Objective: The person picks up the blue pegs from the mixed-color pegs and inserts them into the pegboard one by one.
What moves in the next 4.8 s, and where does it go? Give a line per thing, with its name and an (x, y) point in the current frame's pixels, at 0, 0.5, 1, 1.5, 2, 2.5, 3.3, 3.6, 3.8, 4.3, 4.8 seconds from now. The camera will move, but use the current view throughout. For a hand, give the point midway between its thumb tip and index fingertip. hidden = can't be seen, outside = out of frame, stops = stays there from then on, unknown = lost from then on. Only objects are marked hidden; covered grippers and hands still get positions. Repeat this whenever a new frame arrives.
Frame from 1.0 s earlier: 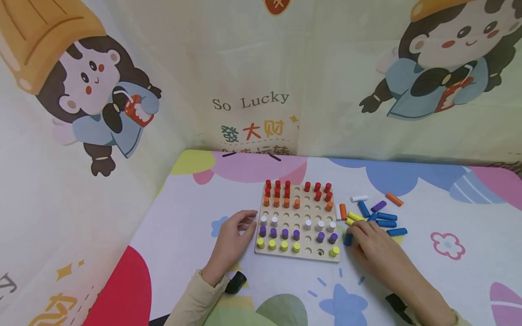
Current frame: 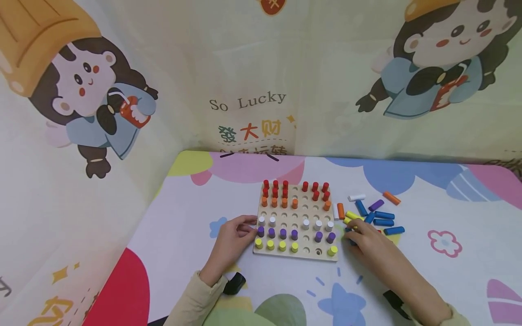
blue peg: (350, 237) (351, 235) (351, 232) (353, 230) (355, 225) (351, 223) (341, 218) (336, 216) (332, 215) (323, 208) (310, 204)
right hand: (347, 247) (350, 244) (353, 239) (354, 236) (357, 232) (353, 229) (343, 224) (337, 221) (334, 219) (324, 213) (309, 209)

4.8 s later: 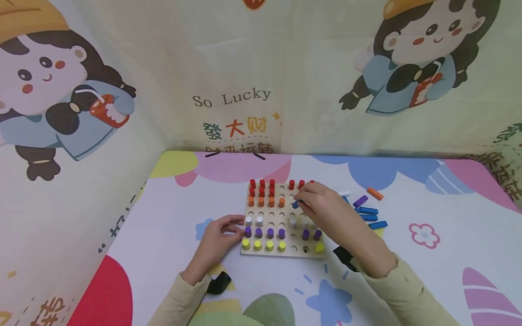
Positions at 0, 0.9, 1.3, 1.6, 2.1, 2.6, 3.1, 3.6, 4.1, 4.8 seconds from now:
blue peg: (297, 204) (273, 207) (264, 210) (258, 212) (254, 212) stops
right hand: (296, 208) (271, 210) (262, 214) (258, 218) (255, 216) (251, 216) stops

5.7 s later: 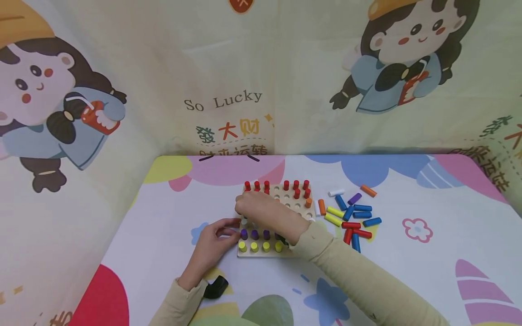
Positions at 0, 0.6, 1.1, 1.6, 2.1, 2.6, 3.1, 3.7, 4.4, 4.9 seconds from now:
right hand: (241, 222) (238, 220) (243, 215) (256, 212) (270, 212) (288, 209) (305, 205) (320, 203) (331, 203) (334, 202)

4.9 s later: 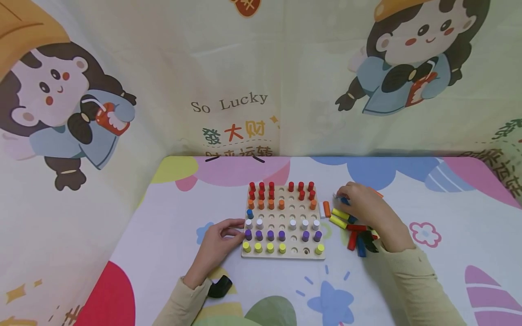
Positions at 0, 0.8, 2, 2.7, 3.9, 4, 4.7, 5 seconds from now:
blue peg: (345, 201) (345, 200) (336, 192) (312, 194) (277, 208) (276, 209) (266, 213) (263, 214)
right hand: (339, 204) (339, 206) (329, 201) (307, 203) (275, 212) (272, 214) (263, 215) (260, 217)

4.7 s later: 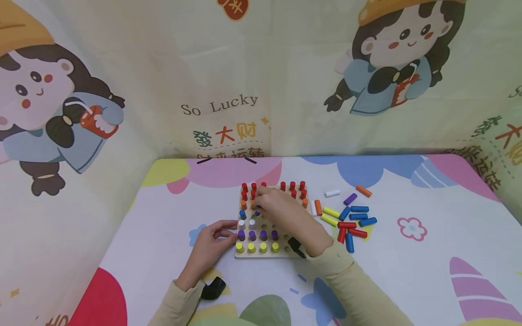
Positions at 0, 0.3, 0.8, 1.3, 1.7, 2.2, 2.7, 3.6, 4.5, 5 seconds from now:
right hand: (255, 214) (253, 216) (250, 219) (251, 224) (247, 226) (248, 222) (262, 214) (301, 206) (329, 211) (338, 214)

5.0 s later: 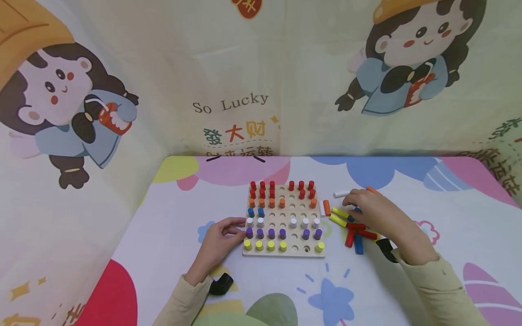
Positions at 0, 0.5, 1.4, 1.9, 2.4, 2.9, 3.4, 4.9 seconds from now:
blue peg: hidden (353, 214) (353, 213) (351, 209) (343, 205) (335, 204) (331, 201) (308, 201)
right hand: (348, 215) (352, 221) (352, 221) (350, 217) (341, 212) (333, 212) (328, 210) (304, 210)

